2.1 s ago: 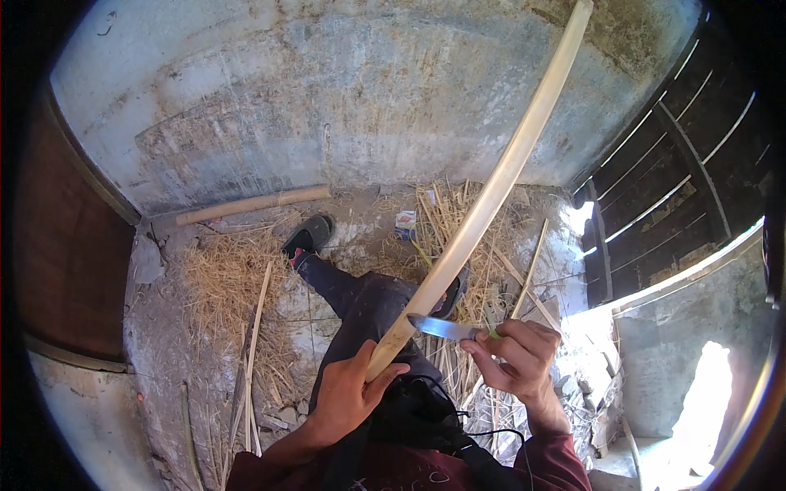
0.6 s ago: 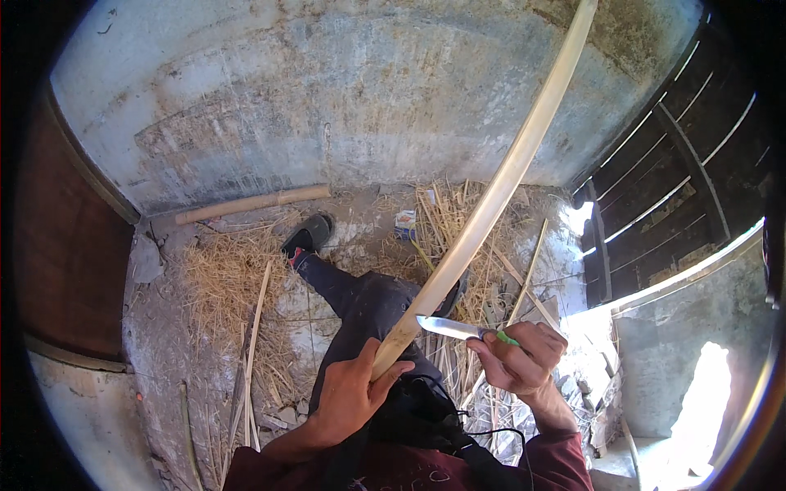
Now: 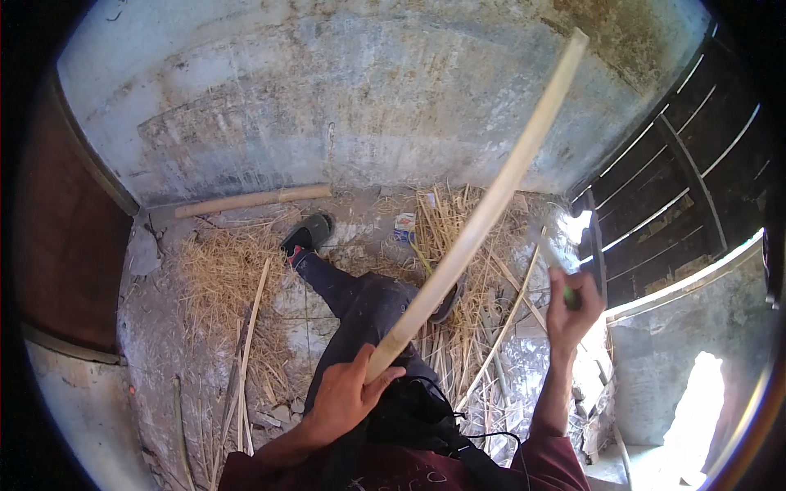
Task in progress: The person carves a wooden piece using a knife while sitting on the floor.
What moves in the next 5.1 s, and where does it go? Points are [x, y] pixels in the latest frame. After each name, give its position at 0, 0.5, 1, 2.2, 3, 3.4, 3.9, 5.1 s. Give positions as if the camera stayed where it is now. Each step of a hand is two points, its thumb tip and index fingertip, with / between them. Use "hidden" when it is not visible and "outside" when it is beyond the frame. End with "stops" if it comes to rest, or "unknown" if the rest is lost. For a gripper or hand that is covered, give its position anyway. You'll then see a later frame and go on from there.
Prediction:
long bamboo strip: [484, 218] [475, 206] [496, 219] [503, 219] [504, 223] [485, 230] [486, 215] [514, 219]
green-handled knife: [559, 273] [473, 329] [440, 335] [453, 315] [456, 315] [536, 249] [443, 327] [433, 339]
left hand: [400, 375]/[373, 358] [396, 362]/[372, 354] [397, 359]/[388, 361] [402, 357]/[391, 352] [401, 361]/[391, 359] [386, 364]/[380, 365] [380, 348]/[381, 358] [407, 355]/[387, 349]
right hand: [554, 272]/[563, 288] [471, 339]/[497, 335] [438, 351]/[460, 343] [443, 330]/[464, 335] [452, 327]/[475, 333] [539, 254]/[549, 274] [439, 342]/[459, 334] [434, 352]/[447, 336]

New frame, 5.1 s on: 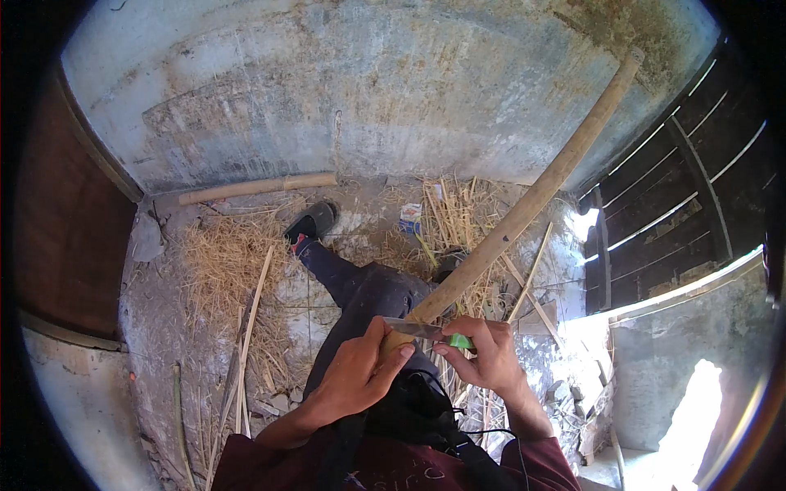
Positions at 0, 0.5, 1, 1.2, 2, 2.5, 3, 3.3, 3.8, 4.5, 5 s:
long bamboo strip: [524, 214] [524, 212] [524, 212] [520, 212] [527, 226] [539, 235] [550, 240] [555, 243] [556, 245] [564, 247] [558, 242]
green-handled knife: [436, 333] [449, 320] [442, 326] [449, 319] [436, 336] [441, 339] [438, 341] [442, 341] [440, 346] [443, 354] [435, 355]
left hand: [410, 349]/[389, 342] [410, 349]/[391, 340] [413, 350]/[391, 340] [415, 349]/[390, 340] [413, 339]/[401, 335] [415, 343]/[405, 335] [420, 349]/[387, 350] [419, 349]/[391, 350] [419, 354]/[388, 354] [422, 355]/[384, 358] [418, 358]/[381, 357]
right hand: [437, 347]/[450, 331] [456, 319]/[460, 317] [447, 328]/[451, 326] [449, 325]/[452, 324] [440, 338]/[447, 334] [445, 340]/[451, 337] [443, 346]/[450, 342] [447, 345]/[452, 341] [437, 352]/[443, 348] [441, 354]/[451, 346] [438, 359]/[446, 343]

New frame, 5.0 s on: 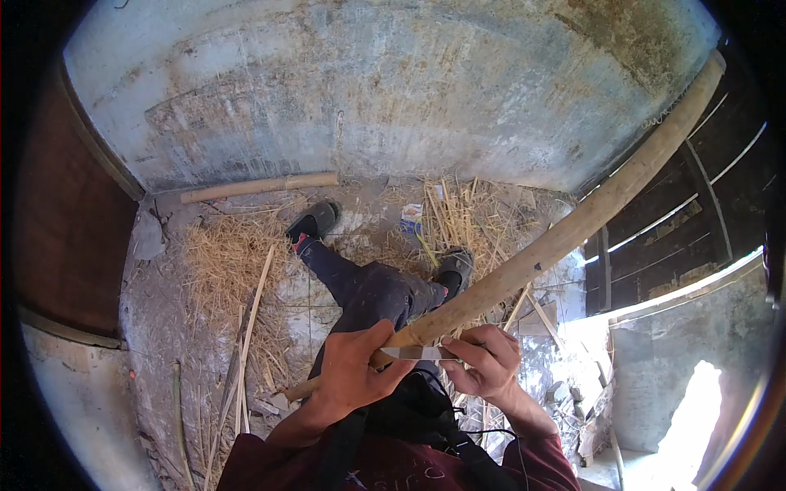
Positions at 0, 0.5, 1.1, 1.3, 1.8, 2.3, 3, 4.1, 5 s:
long bamboo strip: [559, 241] [556, 235] [559, 234] [555, 232] [564, 240] [564, 239] [562, 234] [563, 238] [577, 262]
green-handled knife: [436, 352] [439, 352] [447, 350] [447, 350] [445, 356] [444, 357] [444, 355] [442, 360] [440, 371]
right hand: [439, 357]/[447, 340] [441, 365]/[451, 338] [447, 371]/[462, 341] [450, 368]/[460, 342] [447, 377]/[460, 353] [447, 377]/[460, 353] [448, 378]/[461, 350] [446, 381]/[457, 357] [446, 384]/[457, 364]

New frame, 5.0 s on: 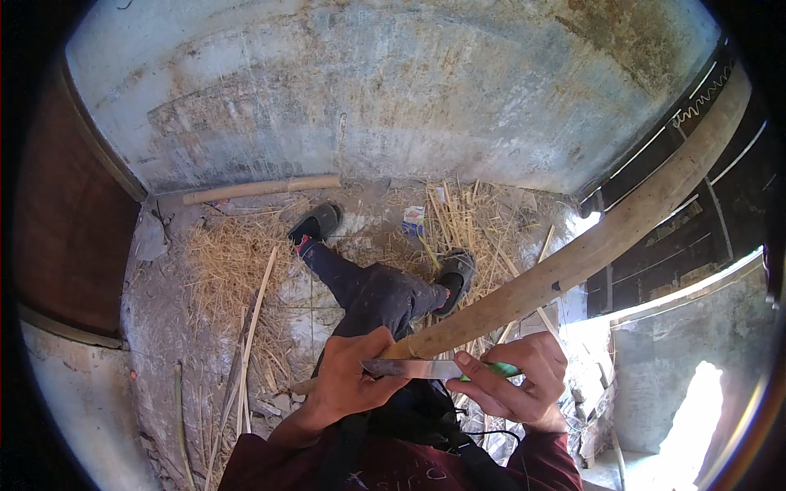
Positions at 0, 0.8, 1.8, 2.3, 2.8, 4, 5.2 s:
long bamboo strip: [577, 261] [584, 272] [558, 230] [567, 240] [566, 244] [554, 231] [549, 207]
green-handled knife: [443, 369] [444, 374] [448, 360] [444, 358] [439, 361] [441, 349] [436, 330]
left hand: [417, 367]/[383, 364] [421, 370]/[384, 367] [422, 368]/[423, 362] [429, 371]/[420, 366] [429, 371]/[404, 369] [426, 356]/[414, 350] [401, 347]/[393, 374]
right hand: [449, 382]/[460, 362] [450, 384]/[463, 368] [450, 381]/[463, 356] [445, 380]/[459, 359] [445, 377]/[452, 364] [444, 362]/[459, 356] [440, 342]/[455, 329]

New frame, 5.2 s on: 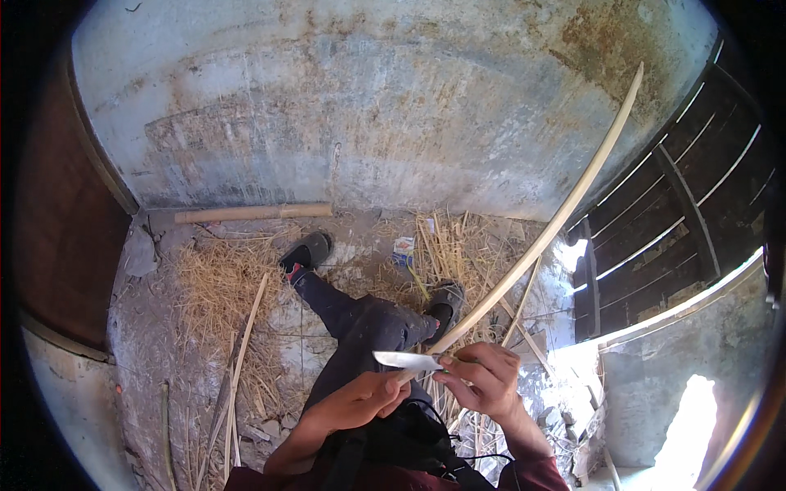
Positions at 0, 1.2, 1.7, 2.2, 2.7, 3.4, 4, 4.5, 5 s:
long bamboo strip: [540, 245] [548, 265] [551, 265] [532, 263] [529, 265] [556, 271] [576, 270] [579, 267] [569, 257]
green-handled knife: [432, 363] [454, 364] [456, 361] [457, 379] [458, 407] [459, 414] [458, 415] [457, 416] [462, 404]
left hand: [399, 380]/[390, 405] [432, 386]/[407, 381] [434, 377]/[424, 380] [409, 388]/[397, 397] [375, 391]/[396, 398] [353, 415]/[394, 410] [348, 418]/[400, 411] [360, 414]/[400, 417] [362, 409]/[403, 410]
right hand: [435, 375]/[450, 362] [465, 363]/[459, 342] [468, 359]/[472, 343] [459, 398]/[474, 388] [466, 418]/[486, 419] [470, 424]/[491, 430] [471, 423]/[489, 431] [471, 425]/[490, 431] [472, 413]/[493, 420]

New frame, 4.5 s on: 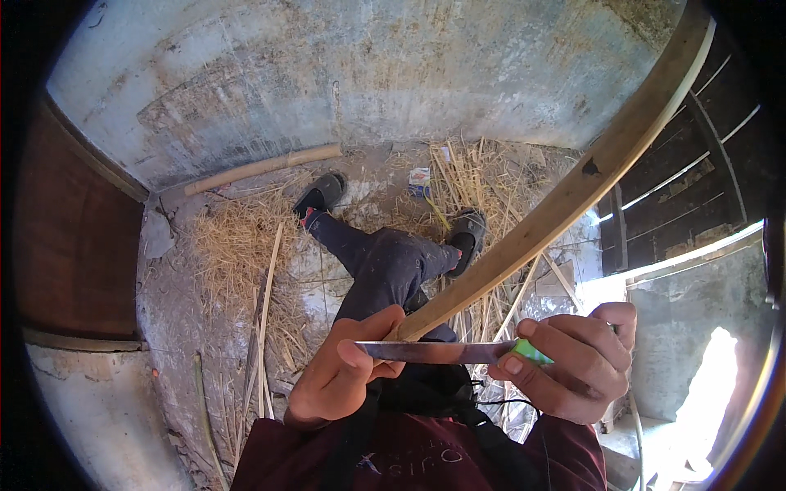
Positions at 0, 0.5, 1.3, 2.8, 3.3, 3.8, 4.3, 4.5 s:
long bamboo strip: [604, 163] [590, 151] [531, 123] [546, 134] [570, 141] [548, 143] stops
green-handled knife: [467, 354] [472, 339] [442, 287] [452, 287] [474, 286] [458, 286] [446, 278] [473, 245]
left hand: [334, 351]/[406, 355] [336, 344]/[408, 347] [353, 274]/[394, 320] [411, 296]/[417, 324] [424, 303]/[423, 330] [405, 298]/[418, 322] [425, 303]/[421, 295] [423, 303]/[410, 301]
right hand: [484, 365]/[505, 374] [485, 350]/[510, 360] [442, 309]/[467, 287] [438, 310]/[481, 300] [466, 295]/[512, 300] [444, 303]/[485, 295] [434, 300]/[478, 295] [472, 258]/[512, 267]

